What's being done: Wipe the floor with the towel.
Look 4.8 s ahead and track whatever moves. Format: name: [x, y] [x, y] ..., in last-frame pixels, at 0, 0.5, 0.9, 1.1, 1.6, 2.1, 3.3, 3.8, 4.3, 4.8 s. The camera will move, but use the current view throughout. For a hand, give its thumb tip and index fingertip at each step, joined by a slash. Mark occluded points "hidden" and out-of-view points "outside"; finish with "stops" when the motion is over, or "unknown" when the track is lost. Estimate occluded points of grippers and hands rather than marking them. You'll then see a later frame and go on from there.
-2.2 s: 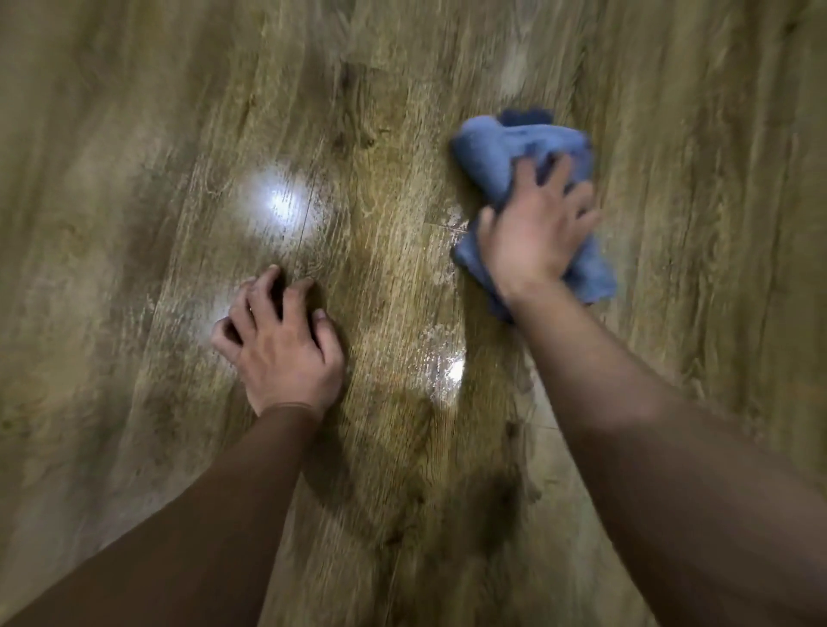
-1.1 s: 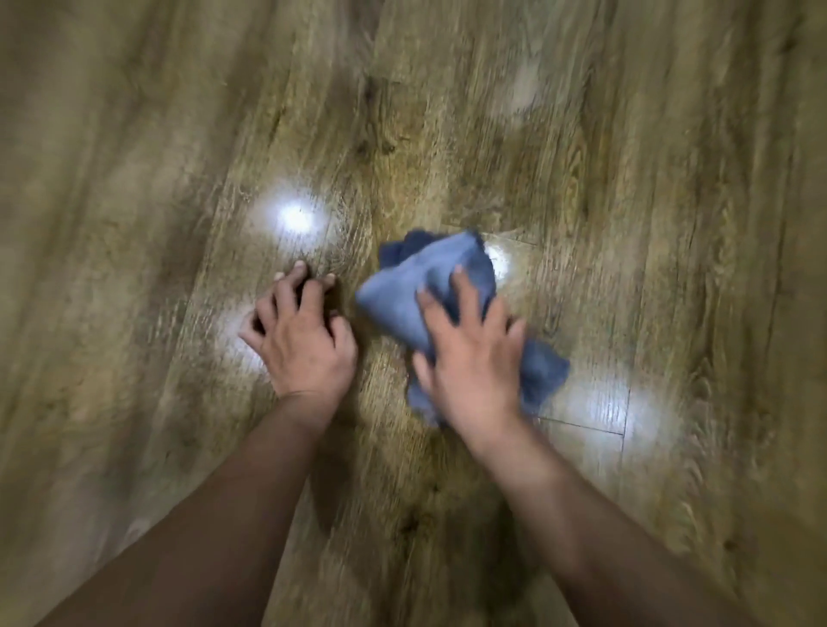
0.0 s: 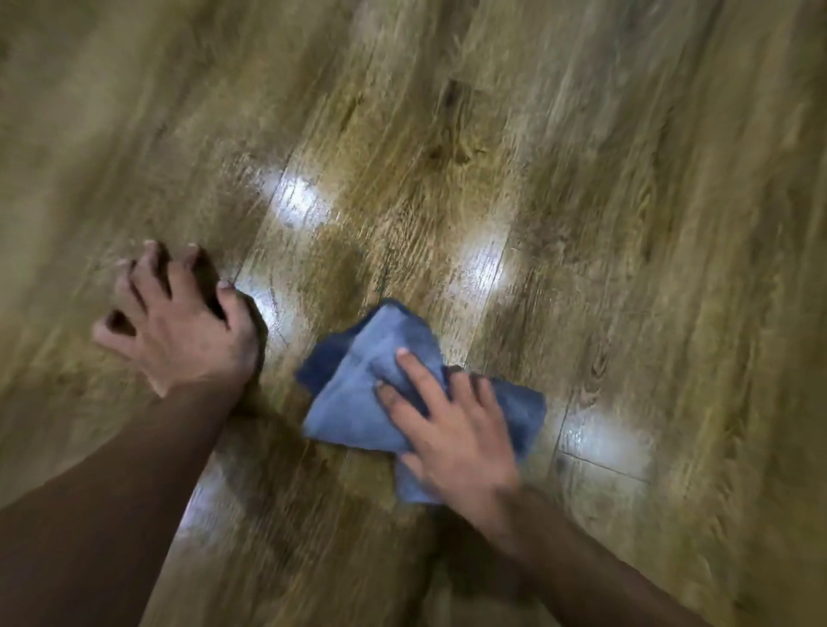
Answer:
blue towel: [413, 398] [476, 224] [482, 385] [571, 249] [390, 373] [462, 206] [668, 212] [663, 202] [683, 64] [628, 224]
left hand: [219, 286]/[186, 262] [219, 285]/[188, 264] [219, 285]/[189, 260] [220, 285]/[190, 260] [220, 287]/[189, 258] [220, 286]/[189, 260] [583, 149]/[573, 127] [560, 149]/[552, 127] [560, 149]/[552, 127] [566, 148]/[561, 133]
right hand: [404, 446]/[389, 383] [412, 253]/[435, 207] [472, 400]/[480, 336] [531, 233]/[567, 195] [368, 420]/[357, 358] [406, 226]/[427, 179] [635, 222]/[654, 182] [636, 214]/[653, 179] [648, 83]/[673, 45] [585, 247]/[620, 203]

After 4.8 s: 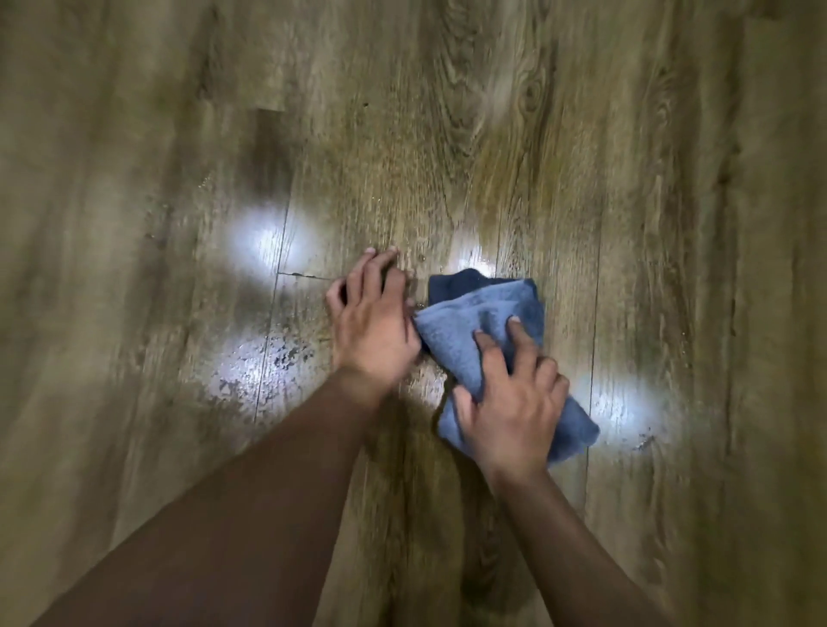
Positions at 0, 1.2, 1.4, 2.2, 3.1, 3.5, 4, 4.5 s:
blue towel: [498, 365] [455, 356] [507, 235] [445, 321] [393, 369] [314, 205] [265, 376] [190, 178]
left hand: [412, 310]/[410, 287] [202, 303]/[116, 270] [193, 299]/[117, 268] [203, 305]/[116, 270] [97, 321]/outside [69, 327]/outside [39, 323]/outside outside
right hand: [461, 396]/[484, 345] [440, 381]/[435, 318] [476, 241]/[505, 196] [430, 343]/[426, 282] [385, 401]/[370, 337] [266, 217]/[280, 174] [273, 425]/[226, 363] [146, 213]/[140, 164]

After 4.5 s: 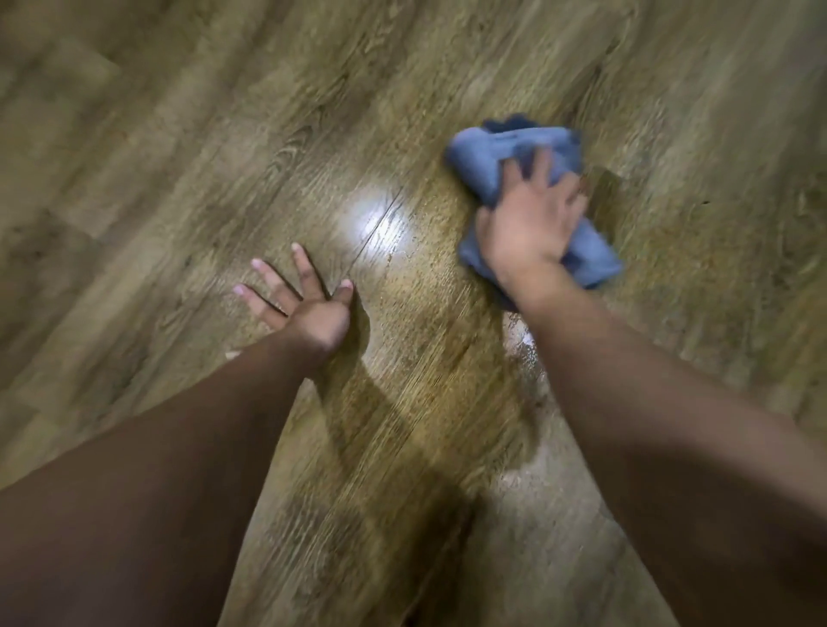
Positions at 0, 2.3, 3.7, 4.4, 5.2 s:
blue towel: [530, 209] [369, 360] outside outside outside
left hand: [334, 262]/[294, 248] [257, 296]/[238, 279] outside outside outside
right hand: [473, 223]/[491, 181] [336, 401]/[331, 348] outside outside outside

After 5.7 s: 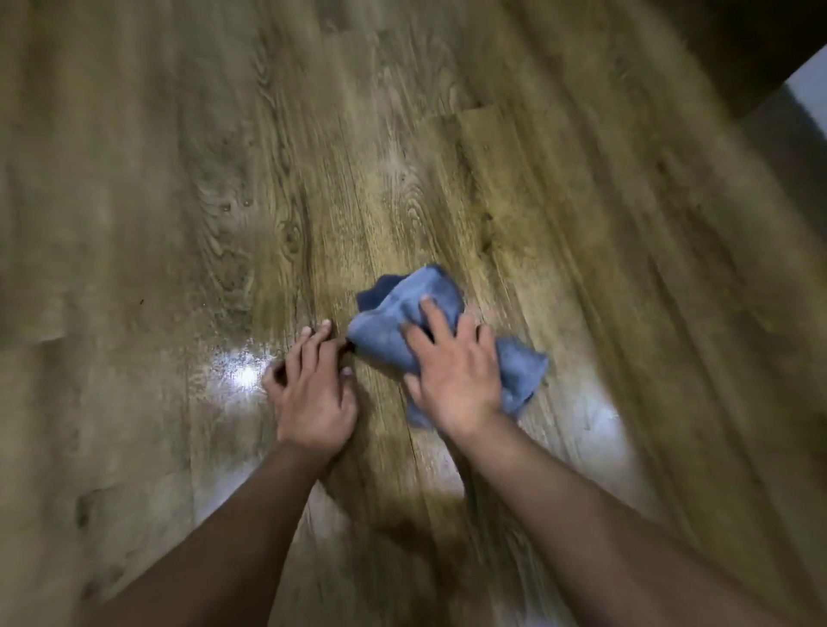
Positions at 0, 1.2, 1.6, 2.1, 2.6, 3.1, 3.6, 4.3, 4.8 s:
blue towel: [442, 345] [525, 189] [524, 187] [459, 253] [495, 121] [474, 181] [469, 163] [454, 192] [279, 325]
left hand: [346, 373]/[343, 344] [362, 196]/[353, 181] [360, 195]/[352, 182] [356, 195]/[352, 181] [356, 194]/[353, 182] [354, 194]/[353, 181] [355, 200]/[351, 182] [350, 196]/[356, 177] [163, 236]/[146, 221]
right hand: [409, 375]/[411, 327] [499, 194]/[514, 163] [498, 196]/[514, 165] [454, 277]/[434, 233] [466, 136]/[482, 103] [468, 195]/[464, 150] [448, 193]/[453, 149] [426, 203]/[445, 168] [247, 376]/[241, 322]

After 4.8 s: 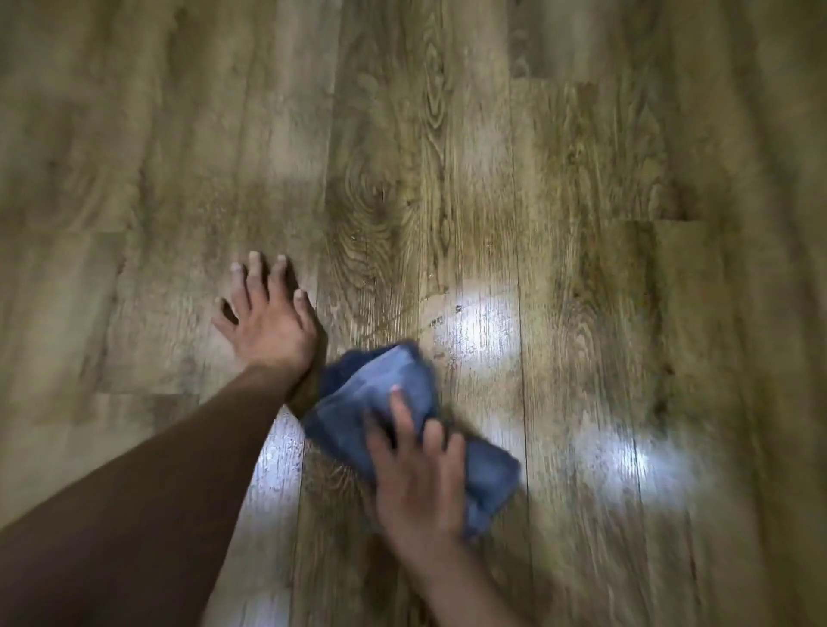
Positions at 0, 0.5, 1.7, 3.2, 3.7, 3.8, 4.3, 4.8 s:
blue towel: [404, 437] [563, 272] [407, 384] [498, 293] [370, 428] [383, 425] [502, 315] [510, 267]
left hand: [295, 295]/[277, 267] [295, 293]/[278, 262] [304, 291]/[285, 248] stops
right hand: [363, 491]/[366, 427] [530, 282]/[554, 240] [363, 436]/[360, 390] [481, 322]/[482, 274] [341, 448]/[337, 405] [355, 414]/[358, 382] [461, 307]/[489, 251] [445, 259]/[476, 214]

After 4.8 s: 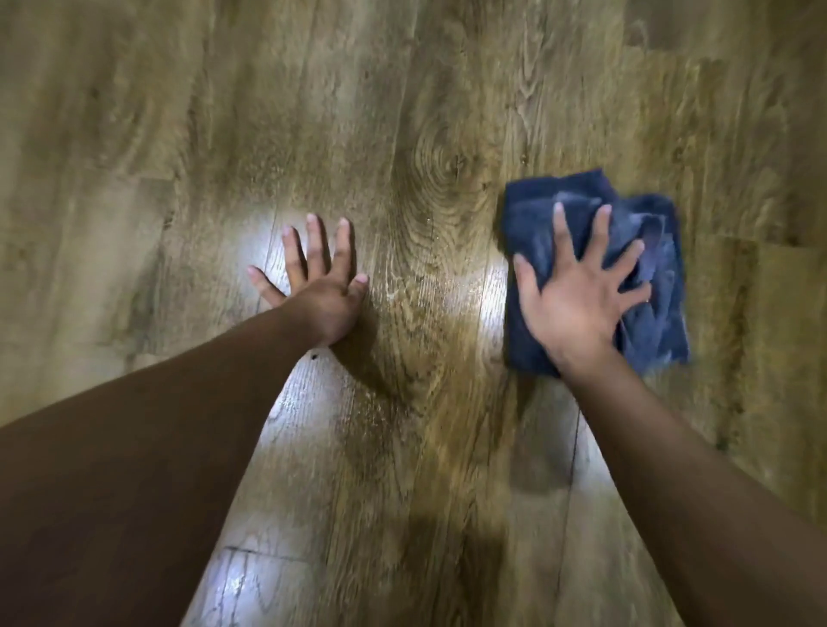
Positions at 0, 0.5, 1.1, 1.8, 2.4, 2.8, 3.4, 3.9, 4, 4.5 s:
blue towel: [592, 275] [478, 369] [533, 160] [595, 162] [463, 209] [463, 192] [444, 256] [443, 268] [442, 264] [435, 223]
left hand: [361, 272]/[344, 222] [331, 259]/[330, 231] [327, 212]/[314, 177] [325, 213]/[312, 175] [323, 211]/[312, 176] [323, 209]/[310, 177] [323, 213]/[312, 178] [322, 211]/[311, 176] [323, 213]/[311, 177] [313, 216]/[317, 178]
right hand: [519, 256]/[562, 209] [418, 403]/[428, 336] [442, 153]/[473, 101] [541, 122]/[579, 93] [449, 221]/[473, 151] [422, 282]/[413, 279] [404, 323]/[399, 295] [386, 246]/[443, 195] [409, 226]/[443, 183] [399, 203]/[403, 165]

